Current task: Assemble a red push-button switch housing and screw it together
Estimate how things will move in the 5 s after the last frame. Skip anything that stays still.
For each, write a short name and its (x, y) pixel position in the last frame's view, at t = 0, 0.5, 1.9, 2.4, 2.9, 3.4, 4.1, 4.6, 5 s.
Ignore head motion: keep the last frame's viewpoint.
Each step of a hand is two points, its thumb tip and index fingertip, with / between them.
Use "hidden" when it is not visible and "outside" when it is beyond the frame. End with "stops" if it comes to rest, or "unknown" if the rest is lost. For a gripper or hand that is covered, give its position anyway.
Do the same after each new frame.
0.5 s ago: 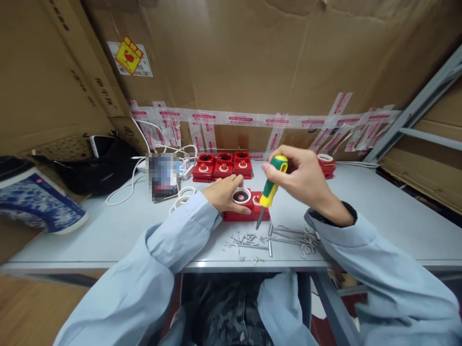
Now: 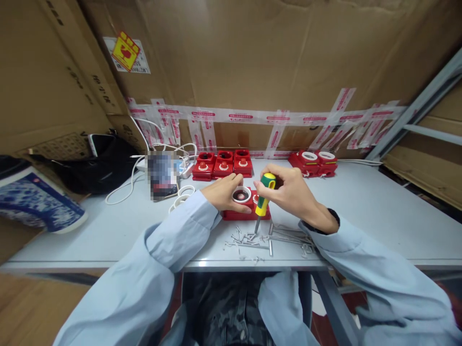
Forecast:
green and yellow screwdriver: (263, 200) (284, 183) (287, 174) (279, 177) (275, 172) (280, 174) stops
small silver screw: (255, 235) (260, 220) (266, 209) hidden hidden hidden hidden hidden hidden
left hand: (250, 212)/(241, 190) (250, 211)/(242, 190) (250, 213)/(242, 190) (284, 206)/(278, 176) (285, 186)/(276, 177) (282, 189)/(282, 184) (281, 189)/(270, 182) (285, 190)/(269, 186) (284, 192)/(270, 183)
right hand: (257, 183)/(265, 186) (283, 159)/(291, 165) (283, 154)/(291, 160) (263, 163)/(287, 172) (272, 168)/(267, 155) (274, 164)/(270, 164) (259, 167)/(271, 163) (263, 169)/(271, 160) (264, 168)/(274, 165)

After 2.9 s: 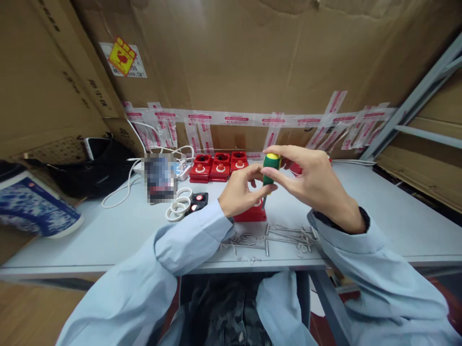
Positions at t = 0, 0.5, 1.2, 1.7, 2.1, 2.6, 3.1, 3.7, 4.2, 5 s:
green and yellow screwdriver: (269, 173) (274, 175) (270, 173) (271, 172) (273, 173) (271, 172) (272, 172) (272, 170) (271, 173) (277, 182)
left hand: (279, 186)/(271, 178) (276, 190)/(277, 185) (276, 189)/(265, 183) (279, 191)/(264, 187) (278, 192)/(265, 184) (276, 191)/(265, 184) (274, 189)/(262, 185) (273, 187)/(268, 183) (276, 191)/(263, 189) (248, 217)/(253, 193)
right hand: (265, 169)/(261, 157) (268, 166)/(264, 166) (253, 168)/(265, 164) (258, 171)/(265, 161) (258, 170)/(268, 166) (257, 170)/(266, 162) (258, 171)/(267, 158) (268, 174)/(263, 152) (267, 177)/(257, 157) (272, 183)/(261, 172)

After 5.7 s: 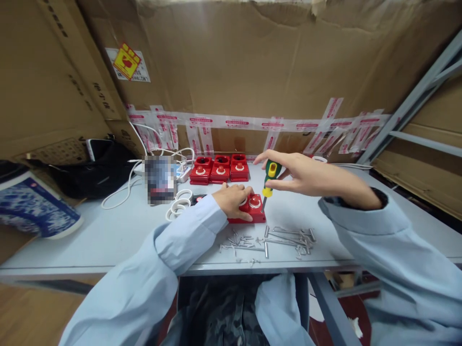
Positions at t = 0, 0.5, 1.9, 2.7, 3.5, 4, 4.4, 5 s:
green and yellow screwdriver: (270, 182) (269, 181) (303, 216) (301, 185) (311, 209) (308, 206) (298, 206) (272, 195)
red switch housing with white ring: (245, 209) (245, 208) (237, 200) (239, 201) (236, 204) (238, 198) (240, 199) (244, 202)
metal T-handle socket wrench: (295, 231) (295, 231) (295, 231) (296, 210) (301, 225) stops
left hand: (252, 220)/(252, 197) (251, 220)/(251, 196) (244, 189)/(233, 178) (241, 189)/(239, 184) (244, 193)/(237, 182) (245, 200)/(241, 177) (250, 206)/(243, 177) (241, 218)/(253, 185)
right hand: (266, 183)/(256, 167) (257, 179)/(271, 176) (295, 222)/(296, 223) (295, 190)/(296, 191) (310, 212)/(302, 212) (301, 210)/(298, 208) (296, 208)/(294, 211) (268, 203)/(265, 205)

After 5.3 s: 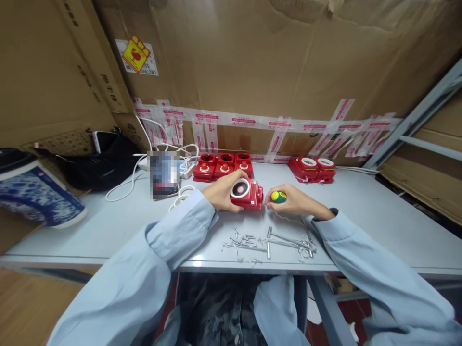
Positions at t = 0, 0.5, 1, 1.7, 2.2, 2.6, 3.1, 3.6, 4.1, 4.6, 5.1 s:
green and yellow screwdriver: (279, 197) (279, 193) (278, 194) (281, 193) (283, 191) (304, 186) (292, 190) (286, 195) (287, 194) (286, 195) (289, 201)
red switch housing with white ring: (247, 194) (247, 191) (247, 189) (247, 188) (247, 188) (244, 201) (243, 203) stops
left hand: (242, 209)/(249, 182) (242, 204)/(245, 177) (242, 203)/(246, 177) (242, 202)/(246, 175) (244, 204)/(245, 175) (244, 210)/(253, 184) (256, 217)/(268, 208) (254, 215)/(261, 211) (253, 215)/(257, 212) stops
right hand: (270, 206)/(268, 207) (268, 199)/(266, 199) (266, 199)/(265, 200) (267, 198)/(265, 197) (267, 198)/(267, 197) (298, 170)/(296, 176) (294, 179)/(296, 181) (288, 184)/(292, 187) (289, 185)/(292, 187) (289, 185)/(292, 187) (296, 200)/(291, 196)

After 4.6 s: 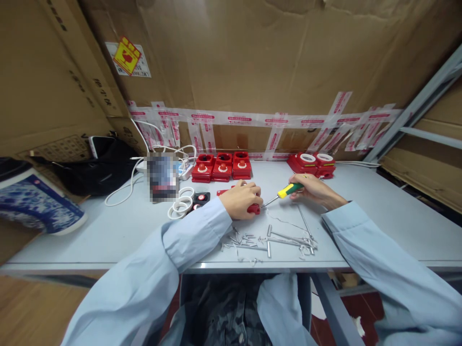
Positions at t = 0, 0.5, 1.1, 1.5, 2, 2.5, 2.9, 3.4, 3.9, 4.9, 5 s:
right hand: (288, 182)/(291, 184) (296, 197)/(291, 192) (293, 192)/(299, 195) (293, 189)/(302, 196) (296, 195)/(299, 194) (296, 196)/(300, 196) (296, 196)/(299, 197) (296, 199)/(302, 203) (294, 189)/(304, 202) (290, 188)/(299, 200) (290, 185)/(299, 197)

